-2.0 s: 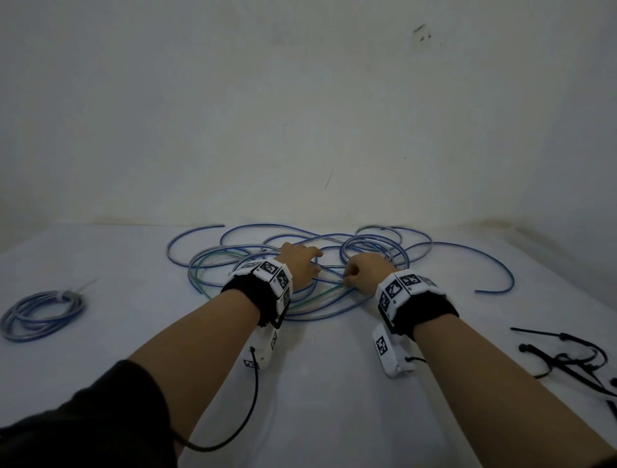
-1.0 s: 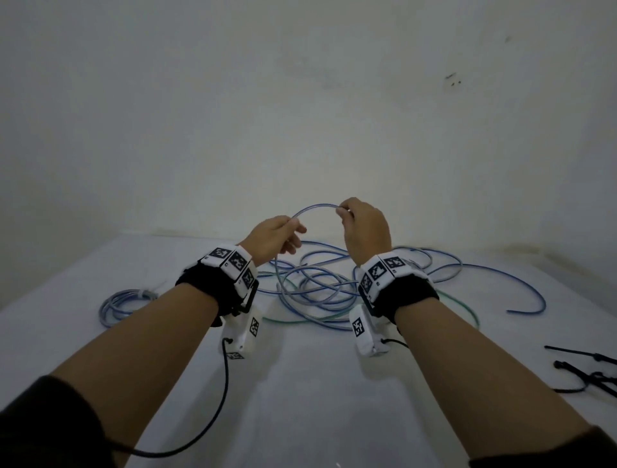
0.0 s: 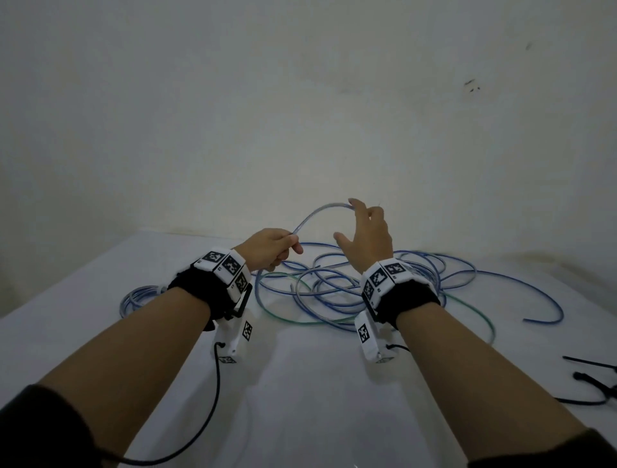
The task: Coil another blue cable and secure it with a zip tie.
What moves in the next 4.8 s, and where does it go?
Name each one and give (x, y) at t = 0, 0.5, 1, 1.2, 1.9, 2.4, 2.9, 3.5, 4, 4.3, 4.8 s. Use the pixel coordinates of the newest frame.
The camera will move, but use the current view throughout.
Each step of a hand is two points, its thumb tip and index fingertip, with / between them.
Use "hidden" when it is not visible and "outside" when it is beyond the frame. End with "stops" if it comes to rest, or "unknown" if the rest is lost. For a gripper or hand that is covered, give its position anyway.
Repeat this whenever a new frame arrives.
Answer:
blue cable: (323, 207) (320, 216) (313, 188) (304, 183) (298, 249) (303, 227) (285, 190) (283, 215) (307, 238) (311, 229) (301, 231)
left hand: (296, 235)/(300, 253) (285, 251)/(289, 259) (275, 206)/(292, 205) (281, 198)/(294, 190) (298, 239)/(293, 258) (290, 214)/(290, 231) (254, 185)/(265, 191) (282, 230)/(285, 231) (267, 219)/(252, 230) (248, 204)/(232, 218) (234, 206)/(220, 226)
right hand: (337, 231)/(351, 202) (354, 219)/(357, 218) (358, 228)/(352, 223) (343, 236)/(340, 223) (302, 254)/(304, 251) (316, 243)/(316, 246) (337, 247)/(331, 248) (320, 257)/(317, 250) (368, 257)/(366, 258) (388, 255)/(389, 257) (381, 264)/(383, 264)

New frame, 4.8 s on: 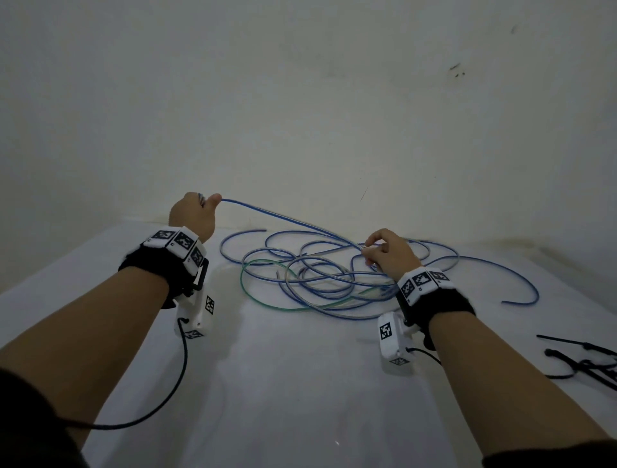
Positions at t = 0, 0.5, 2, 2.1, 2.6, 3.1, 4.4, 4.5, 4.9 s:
blue cable: (284, 217) (288, 239) (300, 201) (304, 204) (319, 226) (312, 242) (301, 226) (306, 225) (326, 235)
left hand: (216, 192)/(201, 212) (253, 230)/(237, 251) (306, 207)/(313, 214) (311, 217)/(312, 223) (308, 227)/(303, 248) (308, 217)/(308, 238) (289, 194)/(306, 204) (294, 199)/(309, 210) (313, 204)/(324, 225)
right hand: (365, 250)/(367, 250) (358, 232)/(352, 231) (327, 243)/(324, 244) (324, 242)/(319, 245) (338, 226)/(317, 234) (329, 244)/(328, 223) (317, 244)/(315, 247) (315, 248)/(313, 251) (352, 224)/(352, 215)

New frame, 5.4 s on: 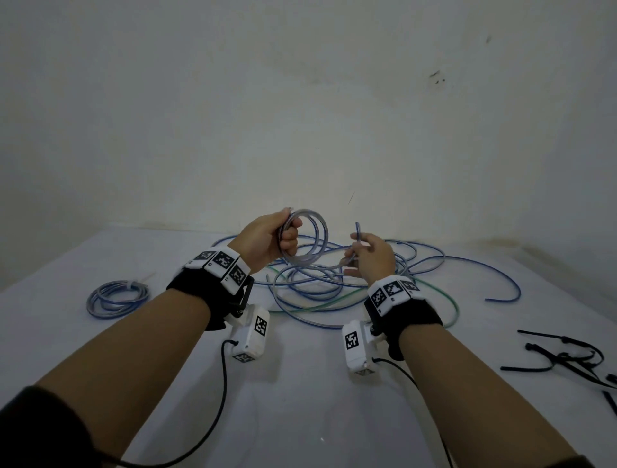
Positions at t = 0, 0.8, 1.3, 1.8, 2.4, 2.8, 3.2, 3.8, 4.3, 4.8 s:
blue cable: (305, 238) (325, 270) (388, 271) (493, 295) (530, 315) (520, 309) (480, 294) (365, 254) (320, 274) (312, 266)
white zip tie: hidden hidden hidden hidden hidden (583, 399) (555, 293) (409, 231) (346, 215) (320, 229)
left hand: (286, 208)/(299, 224) (320, 227)/(332, 258) (384, 244)/(396, 257) (484, 260)/(500, 280) (523, 276)/(531, 298) (513, 272)/(523, 293) (471, 259)/(481, 279) (348, 223)/(360, 242) (313, 245)/(323, 260) (311, 228)/(316, 240)
right hand: (356, 245)/(347, 239) (344, 242)/(337, 241) (399, 244)/(401, 244) (504, 264)/(508, 266) (592, 377)/(589, 368) (596, 365)/(591, 366) (560, 285)/(557, 288) (395, 250)/(395, 253) (339, 230)/(337, 232) (333, 224)/(328, 230)

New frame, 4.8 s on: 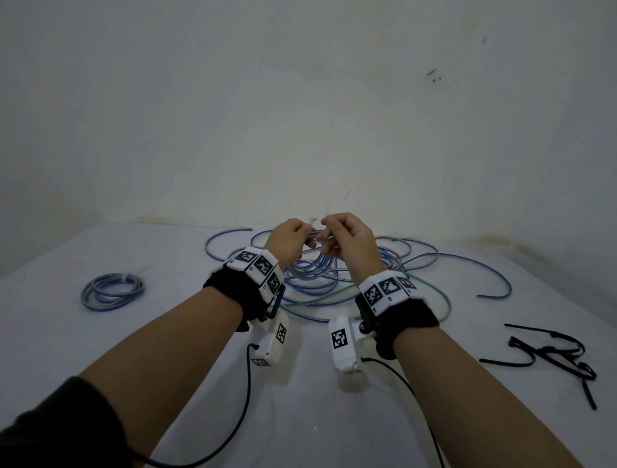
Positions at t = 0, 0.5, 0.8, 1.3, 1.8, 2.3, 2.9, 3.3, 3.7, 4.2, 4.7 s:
blue cable: (308, 261) (302, 254) (304, 257) (305, 260) (304, 261) (306, 275) (301, 273) (297, 269) (295, 269) (297, 266) (245, 238)
white zip tie: (316, 224) (310, 221) (314, 224) (315, 228) (316, 228) (325, 240) (312, 241) (306, 240) (308, 240) (306, 235) (254, 210)
left hand: (307, 223)/(312, 234) (302, 217)/(304, 221) (307, 219)/(307, 224) (310, 223)/(309, 229) (307, 231)/(309, 236) (309, 240)/(313, 248) (303, 235)/(308, 240) (301, 229)/(303, 236) (302, 232)/(304, 236) (297, 230)/(300, 234) (237, 196)/(256, 207)
right hand: (330, 219)/(324, 224) (322, 224)/(321, 230) (321, 227)/(322, 234) (322, 231)/(322, 238) (322, 225)/(318, 221) (333, 226)/(334, 229) (315, 221)/(317, 225) (305, 225)/(304, 234) (309, 225)/(307, 233) (306, 222)/(307, 229) (241, 214)/(258, 214)

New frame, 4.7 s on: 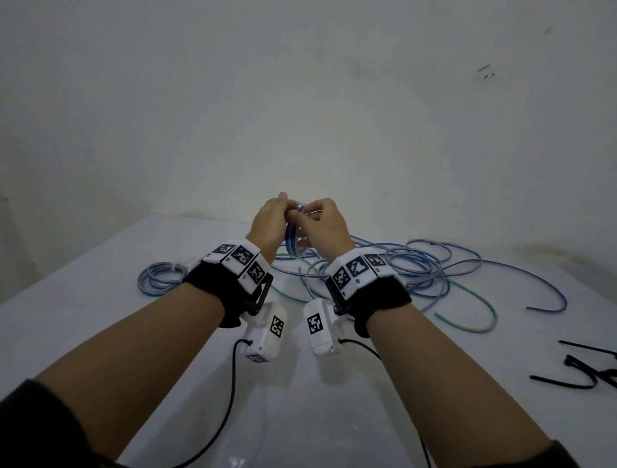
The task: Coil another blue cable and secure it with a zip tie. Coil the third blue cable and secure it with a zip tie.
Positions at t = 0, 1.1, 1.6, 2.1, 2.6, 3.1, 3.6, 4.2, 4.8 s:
blue cable: (293, 234) (144, 269) (159, 272) stops
white zip tie: (299, 207) (175, 249) (172, 252) stops
blue cable: hidden hidden hidden hidden (372, 252) (375, 231) (381, 213) (359, 200) (341, 210)
left hand: (282, 194)/(300, 205) (142, 267)/(140, 264) (172, 186)/(173, 186) (331, 238)/(331, 241) (341, 256)/(338, 259) (342, 252)/(339, 262) (357, 232)/(364, 243) (348, 198)/(363, 203) (345, 214)/(351, 225)
right hand: (286, 212)/(302, 212) (173, 268)/(177, 266) (228, 244)/(230, 243) (374, 279)/(376, 276) (406, 257)/(403, 257) (405, 229)/(401, 236) (412, 212)/(405, 212) (389, 239)/(383, 231) (357, 245)/(350, 246)

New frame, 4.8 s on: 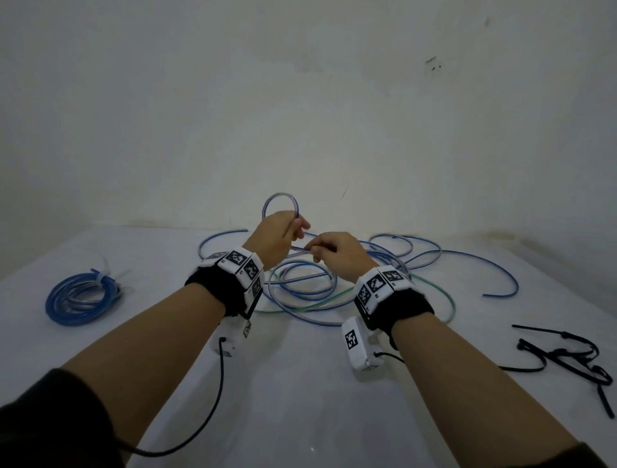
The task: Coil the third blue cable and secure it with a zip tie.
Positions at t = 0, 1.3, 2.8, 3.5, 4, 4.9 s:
blue cable: (293, 212) (278, 190) (321, 222) (296, 232) (296, 229) (274, 191)
left hand: (297, 216)/(305, 227) (221, 173)/(234, 181) (286, 228)/(273, 252) (286, 216)/(288, 238) (285, 216)/(291, 238) (249, 178)/(258, 189)
right hand: (312, 248)/(305, 249) (354, 243)/(356, 245) (364, 215)/(362, 212) (325, 216)/(325, 219) (336, 208)/(332, 211) (338, 248)/(336, 251)

